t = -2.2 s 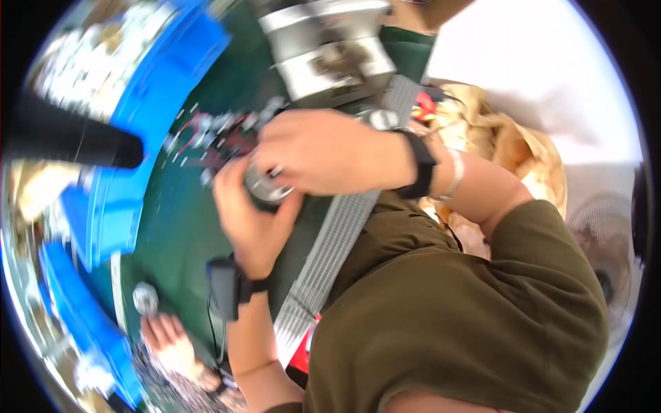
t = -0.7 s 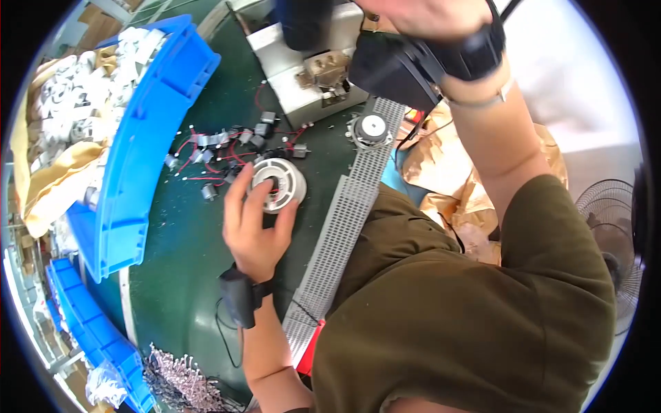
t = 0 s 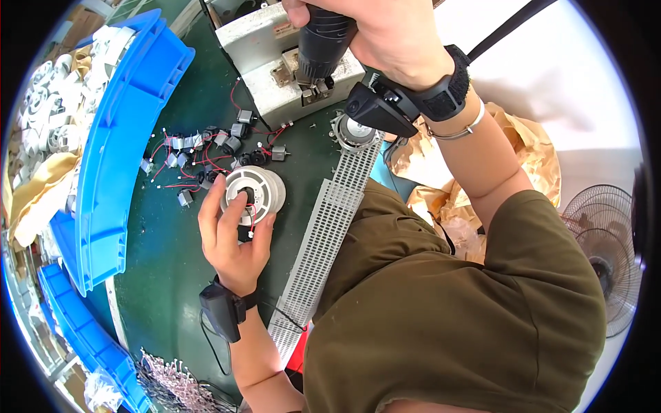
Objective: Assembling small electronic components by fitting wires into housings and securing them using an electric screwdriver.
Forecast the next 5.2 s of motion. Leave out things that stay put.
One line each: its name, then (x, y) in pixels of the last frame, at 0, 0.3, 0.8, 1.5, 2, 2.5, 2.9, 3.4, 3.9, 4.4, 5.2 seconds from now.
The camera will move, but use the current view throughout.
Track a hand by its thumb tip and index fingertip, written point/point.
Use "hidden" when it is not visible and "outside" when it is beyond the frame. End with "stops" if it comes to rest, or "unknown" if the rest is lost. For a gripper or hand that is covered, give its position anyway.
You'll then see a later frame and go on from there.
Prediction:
black electric screwdriver: (325, 39) (327, 47) (246, 120) (265, 121) (288, 100) (282, 105) (288, 106) (314, 87) (274, 46) (113, 71) (113, 71)
round white plastic housing: (249, 194) (248, 194) (255, 190) (256, 189) (245, 198) (245, 199) (240, 203) (232, 204) (134, 288) (103, 351) hidden
small motor with red wires: (248, 195) (247, 195) (254, 190) (255, 187) (245, 196) (244, 198) (240, 201) (232, 203) (134, 288) (103, 352) hidden
small motor with red wires: (185, 197) (185, 197) (185, 197) (185, 197) (185, 197) (185, 197) (185, 197) (185, 197) (185, 197) (157, 212) (182, 201)
left hand: (266, 211)/(241, 194) (260, 211)/(241, 192) (272, 206)/(250, 188) (276, 204)/(253, 187) (245, 224)/(217, 194) (264, 212)/(242, 189) (272, 209)/(254, 190) (279, 204)/(261, 184) (156, 272)/(133, 264) (161, 209)/(157, 207) (95, 123)/(90, 110)
right hand: outside (286, 5)/outside (114, 135)/(108, 58) (143, 188)/(135, 141) (151, 106)/(163, 76) (154, 122)/(133, 82) (176, 130)/(147, 108) (228, 48)/(189, 86) (34, 127)/(67, 51) (151, 80)/(138, 31) (212, 207)/(180, 190)

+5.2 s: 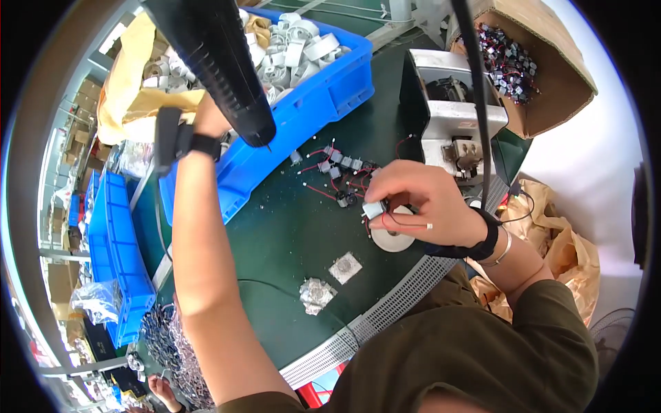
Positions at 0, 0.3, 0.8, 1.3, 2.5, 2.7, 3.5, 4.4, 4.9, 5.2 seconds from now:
black electric screwdriver: (212, 57) (212, 57) (212, 57) (212, 57) hidden hidden (245, 105) (467, 138) (461, 138) (477, 150)
round white plastic housing: hidden (234, 87) (387, 224) (387, 227) (395, 223) (388, 225) (390, 226) (379, 225) (382, 225) (385, 223)
small motor with red wires: (375, 209) (427, 201) (418, 217) (397, 231) (393, 226) (388, 227) (402, 238) (450, 221) (443, 223) (414, 228)
left hand: (261, 94)/(256, 78) (232, 81)/(226, 65) (396, 242)/(374, 211) (398, 238)/(381, 204) (410, 237)/(390, 203) (407, 234)/(387, 199) (388, 240)/(385, 216) (377, 244)/(379, 223) (380, 244)/(382, 225) (388, 242)/(389, 222)
right hand: (378, 222)/(369, 200) (413, 226)/(408, 193) (416, 220)/(404, 195) (402, 226)/(394, 217) (414, 225)/(408, 220) (405, 221)/(400, 216) (297, 77)/(261, 50) (503, 129)/(511, 118) (491, 124)/(499, 120) (509, 133)/(485, 78)

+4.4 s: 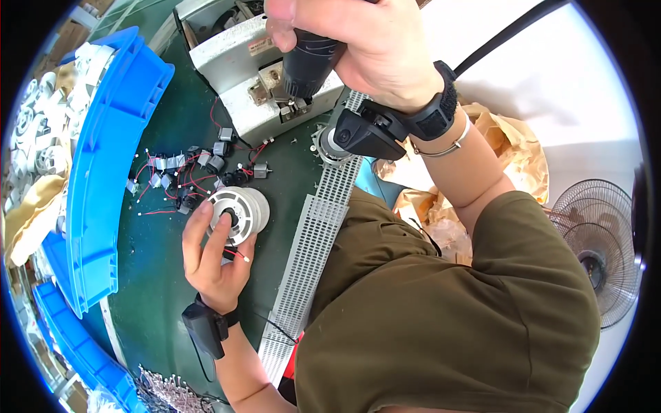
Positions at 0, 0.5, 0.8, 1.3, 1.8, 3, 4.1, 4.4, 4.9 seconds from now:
black electric screwdriver: (310, 60) (298, 67) (294, 91) (214, 182) (218, 175) (225, 168) (234, 145) stops
round white plastic housing: (231, 215) (233, 215) (235, 209) (242, 204) hidden (242, 207) stops
left hand: (244, 233)/(226, 215) (247, 233)/(229, 216) (254, 226)/(233, 210) (261, 223)/(237, 208) unknown
right hand: (269, 15)/outside (254, 22)/(271, 7) (185, 14)/outside (116, 218)/(113, 192) (129, 221)/(126, 198) (137, 222)/(134, 190) (68, 196)/(61, 116) (90, 188)/(71, 107) (112, 184)/(94, 135)

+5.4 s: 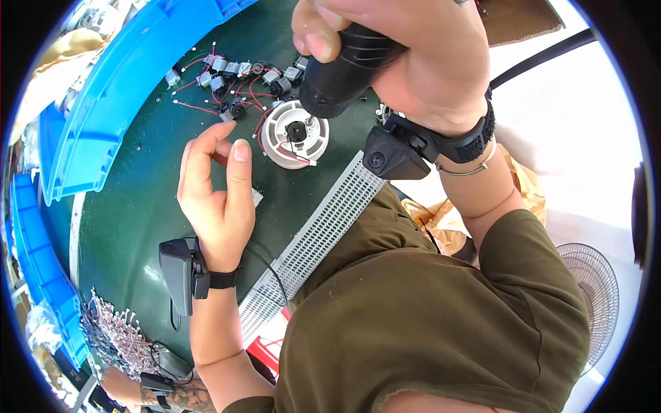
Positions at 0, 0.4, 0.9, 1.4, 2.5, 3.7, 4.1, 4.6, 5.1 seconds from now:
black electric screwdriver: (349, 67) (353, 66) (337, 85) outside hidden hidden hidden hidden hidden
round white plastic housing: (296, 132) (296, 132) (298, 132) (302, 134) (107, 283) (107, 283) (107, 283) (107, 283) hidden
round white plastic housing: hidden hidden hidden hidden hidden (283, 128) (294, 134) (296, 135) (291, 132)
small motor with red wires: (296, 131) (296, 131) (296, 132) (300, 134) (102, 280) (102, 280) hidden hidden hidden
small motor with red wires: (227, 115) (227, 115) (227, 115) (227, 115) (199, 105) (300, 80) (298, 107) (299, 129) (291, 132)
left hand: (242, 143)/(229, 123) (263, 157)/(247, 131) (299, 164)/(296, 136) (306, 162)/(295, 138) (191, 96)/(199, 90) (301, 150)/(274, 111) (315, 152)/(274, 99) (306, 158)/(277, 90) (311, 168)/(270, 89)
right hand: outside outside (264, 42)/(279, 6) (247, 52)/(264, 2) (207, 124)/(209, 93) (314, 95)/(308, 62) (315, 118)/(303, 96) (314, 135)/(303, 123) (316, 114)/(275, 97)

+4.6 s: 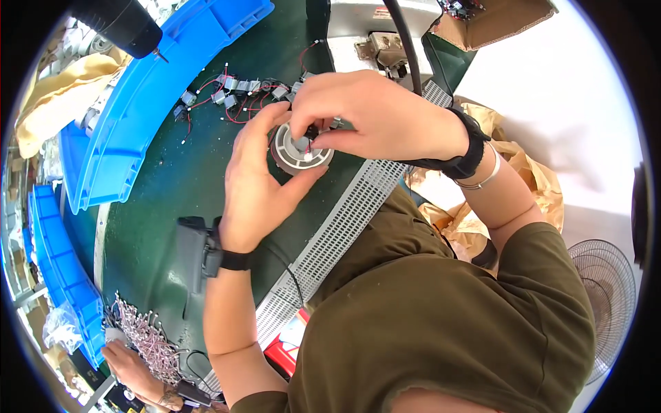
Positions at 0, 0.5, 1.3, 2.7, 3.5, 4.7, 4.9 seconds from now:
black electric screwdriver: (119, 23) (119, 23) (427, 22) (431, 34) (436, 44) (305, 89) (307, 89)
round white plastic housing: (303, 146) (296, 143) (292, 149) (292, 154) (295, 148) (303, 145) (307, 142)
small motor with red wires: (304, 140) (294, 144) (291, 147) (292, 152) (296, 146) (300, 145) (305, 142)
left hand: (314, 167)/(282, 105) (319, 176)/(274, 106) (294, 172)/(292, 146) (297, 174)/(293, 148) (308, 171)/(297, 143) (315, 169)/(301, 145) (318, 169)/(304, 144)
right hand: (318, 145)/(305, 135) (315, 127)/(275, 115) outside outside outside (210, 53)/outside (220, 58)/outside

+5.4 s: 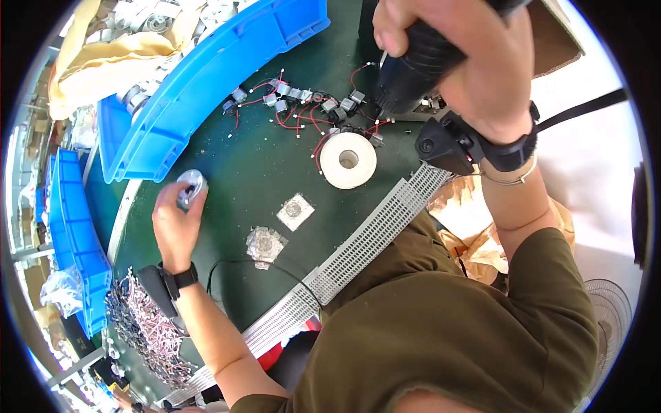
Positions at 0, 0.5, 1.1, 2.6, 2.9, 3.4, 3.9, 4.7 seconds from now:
black electric screwdriver: (418, 64) (363, 27) outside outside outside outside outside hidden
round white plastic housing: (190, 187) (146, 222) stops
round white plastic housing: hidden hidden hidden (348, 157) (349, 150) (384, 135) (363, 154) (346, 166)
small motor with red wires: (190, 189) (146, 223) stops
small motor with red wires: (228, 105) (222, 109) (294, 106) (386, 90) (385, 92) (410, 82) (423, 74) (364, 132)
small motor with red wires: (239, 95) (237, 101) (259, 211) (259, 211) (259, 211) (259, 211) (259, 211) hidden
left hand: (198, 194)/(186, 183) (225, 115)/(221, 129) (135, 71)/(150, 75) (335, 169)/(362, 146) (355, 182)/(383, 166) (388, 182)/(403, 164) (395, 167)/(374, 139) (296, 129)/(297, 123)
right hand: outside outside (298, 123)/(286, 106) (397, 95)/(378, 73) (396, 101)/(376, 77) (427, 90)/(408, 64) (438, 92)/(422, 65) (378, 150)/(359, 114)

